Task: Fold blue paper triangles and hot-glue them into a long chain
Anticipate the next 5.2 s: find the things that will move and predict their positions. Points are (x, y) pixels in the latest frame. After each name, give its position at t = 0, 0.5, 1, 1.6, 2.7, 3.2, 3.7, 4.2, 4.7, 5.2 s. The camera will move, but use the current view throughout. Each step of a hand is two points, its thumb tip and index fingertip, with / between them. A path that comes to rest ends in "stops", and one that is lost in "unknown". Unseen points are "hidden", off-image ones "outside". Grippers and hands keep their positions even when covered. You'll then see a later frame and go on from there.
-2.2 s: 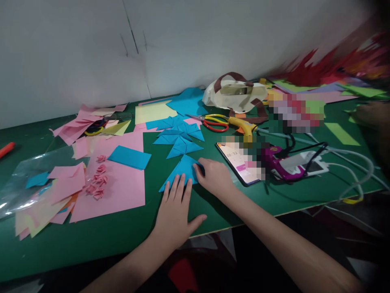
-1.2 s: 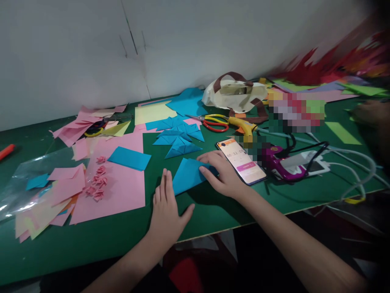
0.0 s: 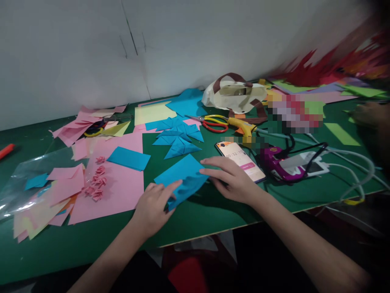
left hand: (173, 200)/(179, 185) (172, 196)/(176, 184) (170, 193)/(184, 181) (192, 206)/(191, 185) (191, 204)/(180, 176) (172, 192)/(177, 184) (169, 185)/(170, 177) (169, 192)/(176, 187) (170, 197)/(185, 185) (172, 194)/(183, 181)
right hand: (214, 179)/(200, 175) (200, 195)/(201, 198) (195, 181)/(200, 185) (197, 171)/(201, 179) (198, 168)/(198, 169) (201, 192)/(200, 189) (199, 170)/(206, 176) (201, 168)/(203, 170) (199, 169)/(199, 158) (203, 172)/(192, 175)

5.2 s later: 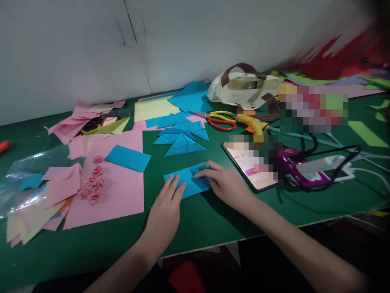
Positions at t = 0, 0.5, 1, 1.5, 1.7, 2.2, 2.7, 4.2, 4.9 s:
left hand: (174, 198)/(186, 184) (178, 195)/(185, 183) (179, 198)/(187, 186) (188, 204)/(194, 191) (189, 204)/(193, 191) (190, 206)/(197, 191) (190, 206)/(196, 191) (177, 220)/(177, 199) (176, 211)/(175, 204)
right hand: (208, 175)/(195, 177) (202, 174)/(196, 171) (202, 172)/(195, 169) (203, 171)/(195, 168) (202, 171)/(195, 168) (202, 170)/(196, 167) (209, 171)/(204, 165) (207, 179)/(205, 169) (220, 176)/(208, 164)

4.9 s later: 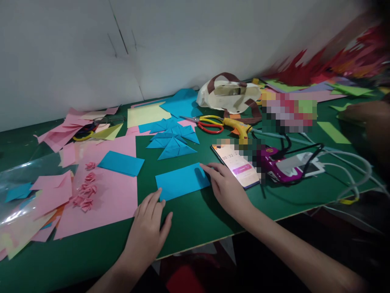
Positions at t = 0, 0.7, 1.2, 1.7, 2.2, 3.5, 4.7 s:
blue square origami sheet: (181, 181) (180, 185) (177, 189) (183, 188) (180, 191) (184, 184) (185, 182)
left hand: (169, 212)/(168, 206) (166, 197)/(155, 169) (164, 197)/(165, 194) (174, 210)/(157, 194) (161, 193)/(158, 179) (164, 193)/(161, 178) (160, 202)/(166, 181)
right hand: (210, 177)/(199, 166) (190, 193)/(177, 170) (198, 180)/(190, 184) (202, 179)/(197, 184) (186, 209)/(182, 207) (182, 183)/(186, 189) (183, 184)/(185, 185)

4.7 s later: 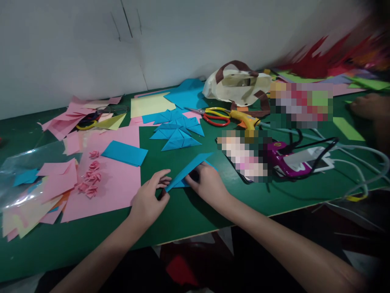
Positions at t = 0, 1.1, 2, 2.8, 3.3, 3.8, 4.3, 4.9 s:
blue square origami sheet: (188, 173) (191, 180) (192, 180) (199, 195) (196, 193) (180, 196) (193, 194) (193, 199)
left hand: (162, 192)/(169, 172) (185, 208)/(183, 181) (205, 241)/(198, 188) (219, 266)/(219, 204) (190, 195)/(177, 173) (178, 184)/(167, 154) (188, 191)/(191, 179) (182, 190)/(184, 179)
right hand: (186, 175)/(188, 176) (192, 176)/(192, 182) (224, 157)/(206, 146) (195, 172)/(185, 171) (190, 171)/(185, 164) (183, 190)/(178, 171) (192, 171)/(193, 174) (199, 178)/(187, 177)

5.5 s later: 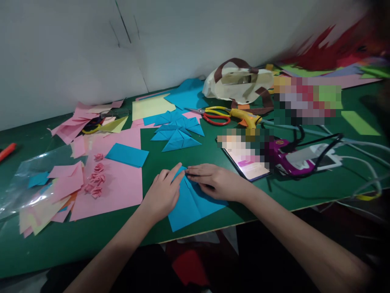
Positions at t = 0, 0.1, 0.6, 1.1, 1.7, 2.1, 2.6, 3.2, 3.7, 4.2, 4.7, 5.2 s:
left hand: (178, 185)/(186, 173) (177, 185)/(186, 173) (176, 187)/(182, 184) (174, 187)/(185, 178) (175, 190)/(182, 186) (169, 191)/(183, 183) (173, 191)/(182, 177) (171, 190)/(183, 179) (172, 189)/(183, 179) (171, 190)/(186, 173) stops
right hand: (199, 184)/(184, 181) (201, 186)/(185, 180) (201, 188)/(187, 181) (211, 185)/(193, 182) (198, 183)/(190, 172) (199, 172)/(188, 167) (199, 176)/(188, 173) (200, 180)/(188, 178) (201, 181)/(188, 178) (202, 178)/(189, 176) (203, 181)/(190, 177) (204, 181)/(192, 179)

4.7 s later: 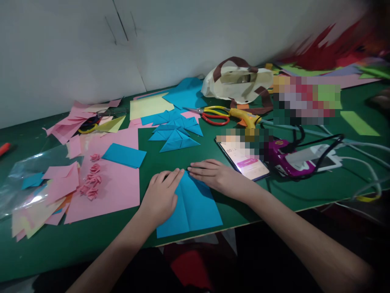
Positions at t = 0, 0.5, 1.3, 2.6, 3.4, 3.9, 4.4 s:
right hand: (201, 182)/(188, 178) (202, 183)/(190, 181) (203, 182)/(195, 179) (198, 179)/(191, 174) (193, 183)/(201, 174) (194, 191)/(183, 187) (204, 199)/(200, 198)

